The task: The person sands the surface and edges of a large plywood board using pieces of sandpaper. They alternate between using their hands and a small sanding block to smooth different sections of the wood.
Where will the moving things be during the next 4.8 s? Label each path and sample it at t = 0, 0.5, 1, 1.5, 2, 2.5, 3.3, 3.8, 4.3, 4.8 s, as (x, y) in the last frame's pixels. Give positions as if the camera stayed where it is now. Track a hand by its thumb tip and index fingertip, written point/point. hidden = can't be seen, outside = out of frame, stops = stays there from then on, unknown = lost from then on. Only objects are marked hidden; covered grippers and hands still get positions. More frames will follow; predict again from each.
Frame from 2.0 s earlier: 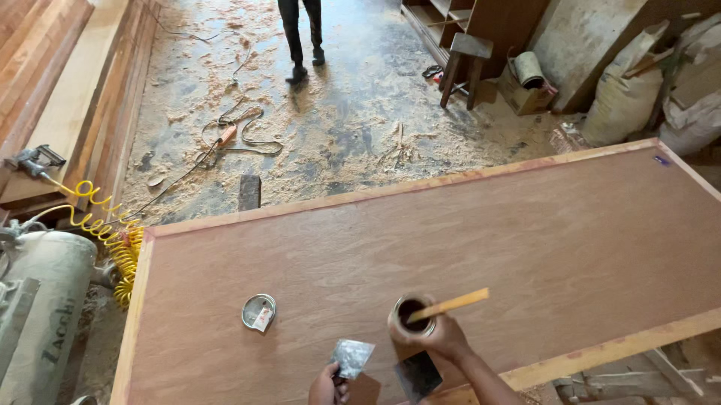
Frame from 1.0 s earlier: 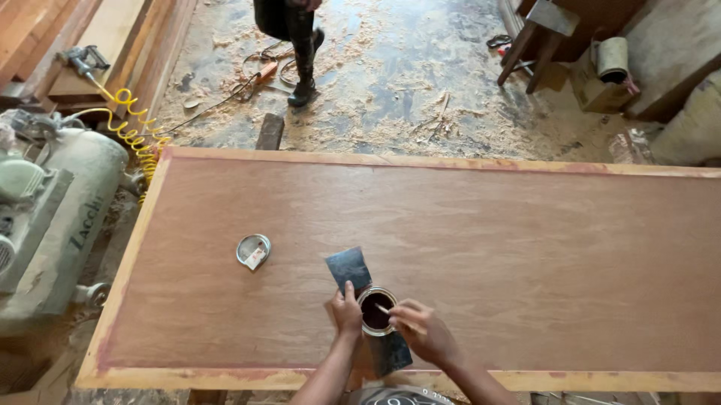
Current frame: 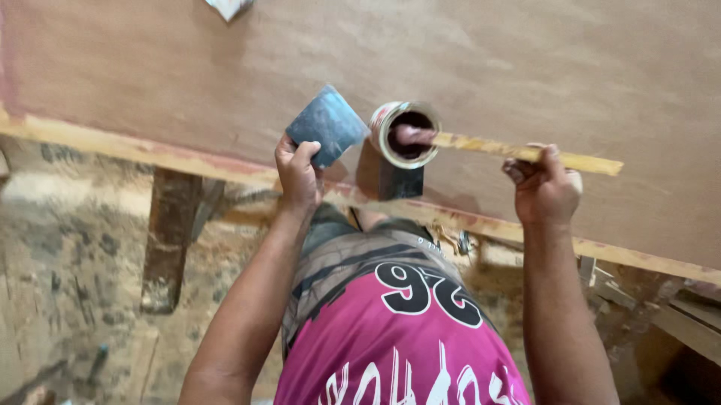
wooden stir stick: (513, 151) (531, 152) (558, 180) (557, 196) (575, 203) (562, 220) (525, 189) (473, 157) stops
square metal scraper blade: (327, 126) (330, 165) (375, 163) (392, 177) (384, 186) (379, 180) (337, 162) (305, 168) (315, 134) (311, 123)
left hand: (316, 141)/(314, 125) (318, 170)/(322, 148) (355, 166)/(369, 149) (373, 173)/(393, 155) (362, 176)/(382, 163) (358, 170)/(377, 158) (320, 155)/(329, 150) (291, 169)/(295, 157) (299, 133)/(298, 118) (264, 63)/(238, 30)
right hand: (555, 146)/(537, 150) (603, 153)/(574, 155) (648, 177)/(607, 184) (645, 215)/(608, 204) (641, 221)/(632, 222) (629, 260)/(613, 237) (541, 204)/(537, 202) (416, 198)/(433, 174) (408, 193)/(426, 150) (407, 193)/(425, 149)

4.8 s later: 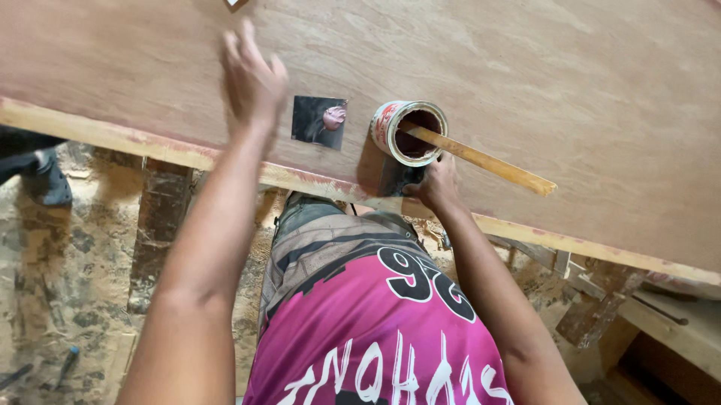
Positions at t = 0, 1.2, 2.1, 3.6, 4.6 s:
square metal scraper blade: (402, 179) (497, 269) (501, 372) (507, 338) (499, 308)
small white hardener tube: (233, 3) (352, 155) (410, 274) (443, 274) (452, 258)
left hand: (269, 57)/(243, 21) (352, 163)/(358, 139) (401, 274)/(411, 248) (435, 268)/(453, 247) (447, 259)/(461, 236)
right hand: (405, 192)/(424, 148) (515, 251)/(510, 238) (516, 345)/(541, 323) (506, 323)/(511, 294) (511, 260)/(506, 250)

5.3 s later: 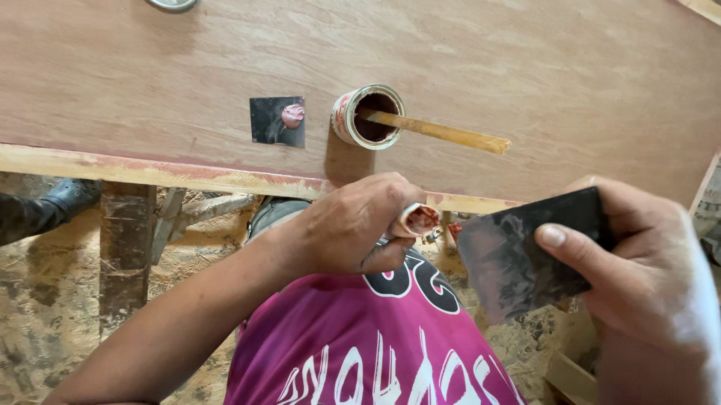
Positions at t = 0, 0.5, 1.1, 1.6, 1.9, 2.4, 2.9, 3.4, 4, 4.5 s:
square metal scraper blade: (530, 253) (517, 250) (478, 262) (499, 262) (497, 258) (529, 264) (548, 243) (519, 229) (508, 221) (507, 230)
small white hardener tube: (415, 220) (413, 247) (409, 255) (415, 266) (416, 260) (424, 253) (419, 244) (415, 228) (412, 215) (421, 217)
left hand: (405, 241)/(422, 202) (394, 264)/(410, 231) (391, 281)/(406, 243) (389, 288)/(418, 242) (400, 272)/(421, 232) (405, 269)/(430, 225) (399, 272)/(433, 230) (403, 256)/(419, 204) (397, 236)/(419, 189) (413, 241)/(431, 185)
right hand: (546, 232)/(543, 223) (515, 245)/(512, 222) (472, 269)/(486, 249) (477, 251)/(478, 244) (492, 239)/(489, 230) (535, 247)/(537, 230) (546, 221)/(563, 214) (510, 206)/(528, 202) (509, 189)/(517, 187) (525, 196)/(513, 198)

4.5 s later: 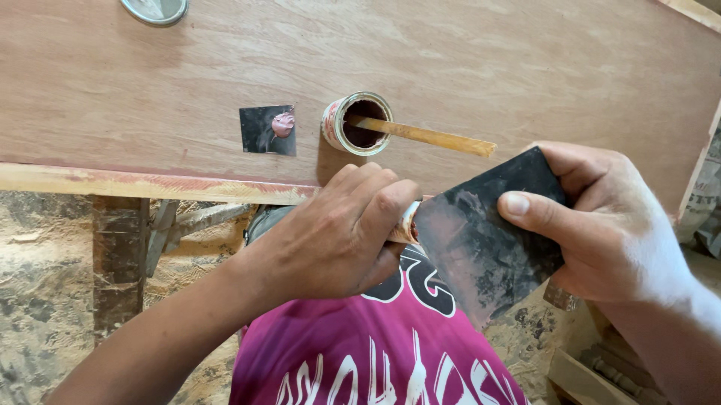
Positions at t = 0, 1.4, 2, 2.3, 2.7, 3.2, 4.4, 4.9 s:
square metal scraper blade: (268, 129) (268, 129) (268, 129) (268, 129) (272, 126) (274, 126) (219, 384) outside
square metal scraper blade: (491, 234) (492, 237) (493, 208) (472, 228) (439, 229) (418, 222) (284, 373) outside
small white hardener tube: (407, 224) (417, 228) (251, 58) (263, 29) (244, 32) stops
left hand: (400, 247)/(414, 192) (408, 246)/(418, 204) (251, 75)/(239, 39) (264, 46)/outside (259, 149)/(253, 90) (260, 145)/(251, 106) (191, 378)/(203, 332) outside
right hand: (506, 200)/(496, 202) (514, 209)/(511, 208) (505, 206)/(492, 187) (487, 226)/(476, 198) (449, 228)/(443, 210) (427, 218)/(418, 199) (311, 373)/(288, 373) outside

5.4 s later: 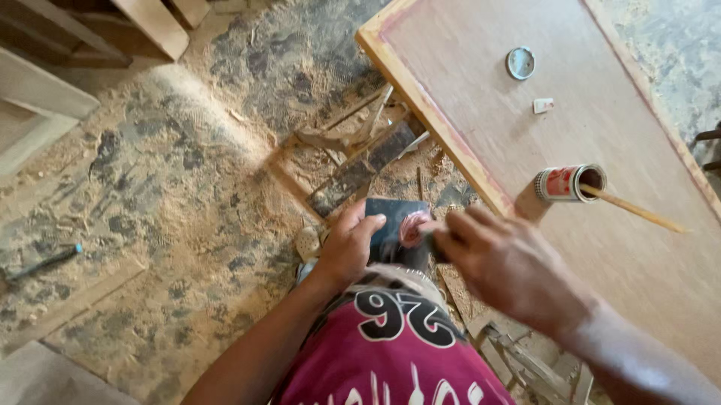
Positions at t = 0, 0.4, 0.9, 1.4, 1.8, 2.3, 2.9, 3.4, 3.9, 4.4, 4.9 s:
square metal scraper blade: (398, 232) (407, 200) (375, 136) (330, 91) (345, 88) (353, 93) (352, 108) (348, 117) (350, 121) (352, 114) (356, 114)
square metal scraper blade: (437, 239) (448, 218) (414, 154) (355, 91) (326, 118) (332, 111) (370, 132) (364, 137) (357, 149) (352, 144) (366, 138)
left hand: (380, 216)/(395, 210) (390, 185)/(403, 184) (365, 116)/(379, 123) (325, 64)/(341, 80) (339, 64)/(357, 81) (348, 70)/(369, 85) (347, 83)/(363, 100) (345, 89)/(366, 105) (346, 94)/(365, 110) (349, 88)/(368, 104) (354, 85)/(372, 104)
right hand: (441, 260)/(431, 250) (459, 228)/(450, 211) (424, 167)/(418, 146) (355, 113)/(360, 76) (344, 135)/(352, 120) (353, 142)/(358, 108) (372, 147)/(380, 132) (372, 149)/(374, 127) (370, 161)/(370, 144) (369, 159)/(366, 146) (378, 154)/(378, 136)

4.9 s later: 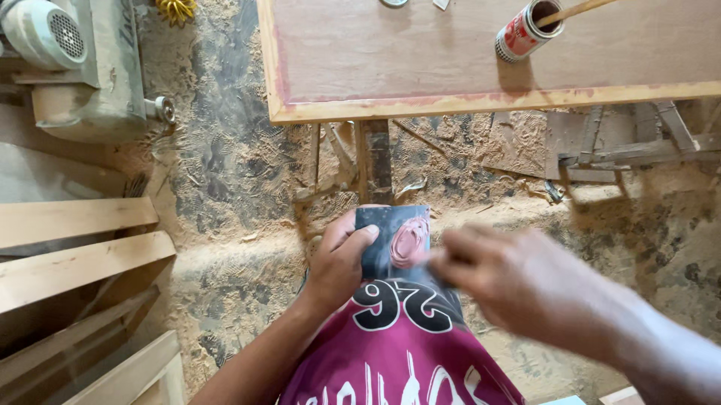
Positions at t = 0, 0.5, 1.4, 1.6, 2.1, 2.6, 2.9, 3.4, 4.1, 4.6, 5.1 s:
square metal scraper blade: (393, 242) (388, 237) (388, 238) (387, 235) (392, 238) (384, 237) (384, 230) (380, 228) (358, 218) (375, 232) (379, 232)
square metal scraper blade: (434, 270) (438, 257) (420, 280) (411, 263) (415, 264) (412, 277) (448, 228) (430, 252) (472, 250) (465, 266) (446, 256)
left hand: (372, 228)/(391, 219) (366, 224)/(385, 214) (368, 228)/(388, 222) (367, 223)/(387, 217) (374, 225)/(394, 219) (362, 224)/(383, 213) (354, 218)/(367, 210) (354, 215)/(365, 217) (330, 205)/(347, 200) (350, 211)/(374, 201) (358, 215)/(377, 204)
right hand: (455, 275)/(437, 258) (450, 266)/(439, 251) (441, 278)/(424, 268) (447, 276)/(427, 255) (444, 273)/(429, 253) (440, 279)/(426, 261) (461, 237)/(443, 219) (439, 289)/(422, 247) (477, 257)/(470, 239) (477, 249)/(459, 228) (465, 279)/(438, 249)

